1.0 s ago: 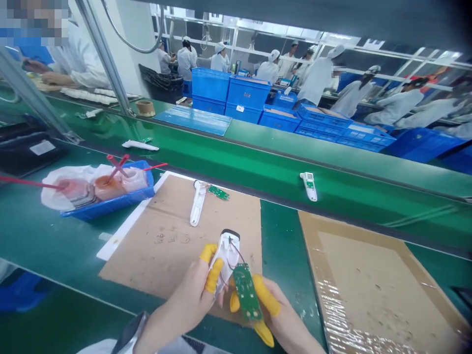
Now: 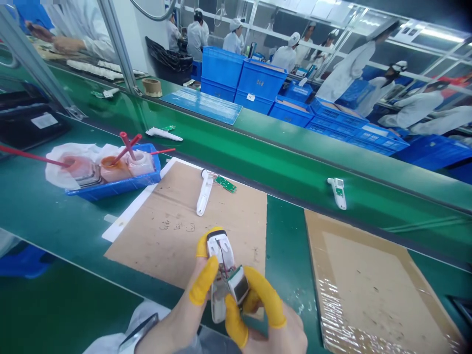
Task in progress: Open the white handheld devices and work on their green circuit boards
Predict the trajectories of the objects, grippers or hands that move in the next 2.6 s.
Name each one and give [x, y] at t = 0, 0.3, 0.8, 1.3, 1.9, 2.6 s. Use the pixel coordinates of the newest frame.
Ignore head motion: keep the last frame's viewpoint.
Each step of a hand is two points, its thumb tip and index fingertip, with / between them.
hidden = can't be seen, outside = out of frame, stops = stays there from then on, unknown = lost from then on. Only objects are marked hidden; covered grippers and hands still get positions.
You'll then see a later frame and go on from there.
white handheld device with green circuit board: [222, 275] [230, 286] [233, 282] [230, 289] [231, 306] [238, 294]
left hand: [212, 252]/[231, 256] [220, 272]/[233, 265] [212, 285]/[231, 279] [218, 270]/[239, 257] [228, 253]/[253, 260] [250, 241]/[253, 262]
right hand: [235, 306]/[245, 276] [241, 302]/[245, 273] [234, 318]/[247, 281] [227, 307]/[249, 272] [248, 303]/[244, 270] [260, 313]/[256, 291]

